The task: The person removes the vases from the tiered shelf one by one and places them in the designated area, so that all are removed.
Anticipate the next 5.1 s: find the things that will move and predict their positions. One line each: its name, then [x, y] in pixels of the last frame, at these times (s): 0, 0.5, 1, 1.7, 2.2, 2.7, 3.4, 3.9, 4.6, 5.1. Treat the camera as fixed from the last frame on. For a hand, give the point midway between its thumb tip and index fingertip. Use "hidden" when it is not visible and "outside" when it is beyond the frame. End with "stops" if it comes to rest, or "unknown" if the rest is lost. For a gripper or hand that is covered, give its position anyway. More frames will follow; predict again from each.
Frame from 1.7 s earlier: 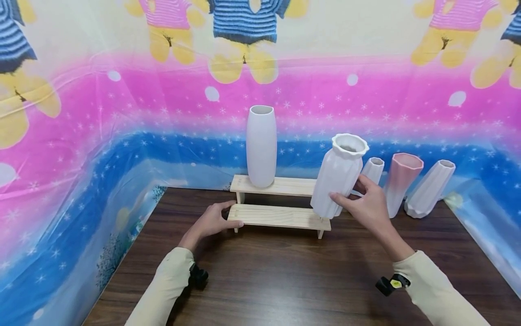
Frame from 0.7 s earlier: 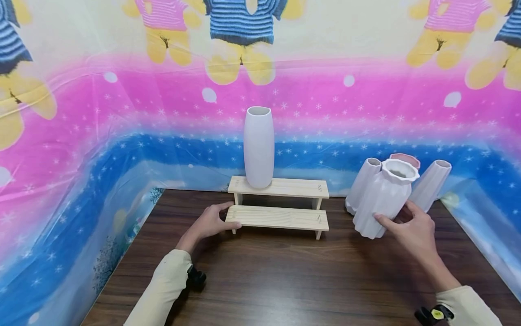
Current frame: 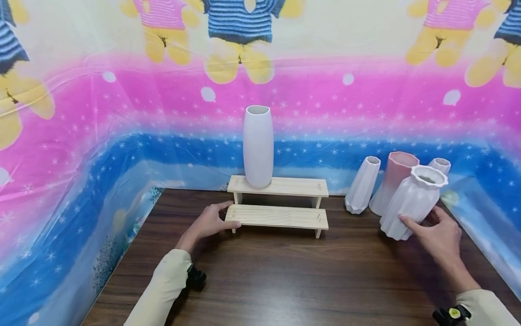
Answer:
white ribbed vase with flared rim: [412, 204] [423, 205] [424, 207] stops
right hand: [399, 207] [409, 209] [412, 210] [414, 209] [426, 208] [417, 209] [365, 191] [337, 176] [296, 160] [271, 150]

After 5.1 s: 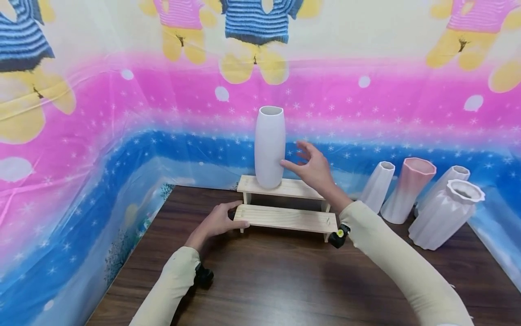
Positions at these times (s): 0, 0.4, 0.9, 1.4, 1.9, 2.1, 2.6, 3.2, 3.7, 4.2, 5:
tall smooth white vase: [270, 149] [270, 149] [269, 149] [271, 149] [282, 148] [286, 148] [294, 158] [313, 162] [333, 166] [355, 175] [378, 193]
right hand: [283, 152] [270, 152] [266, 154] [266, 155] [277, 155] [280, 156] [288, 165] [305, 170] [324, 175] [343, 183] [364, 198]

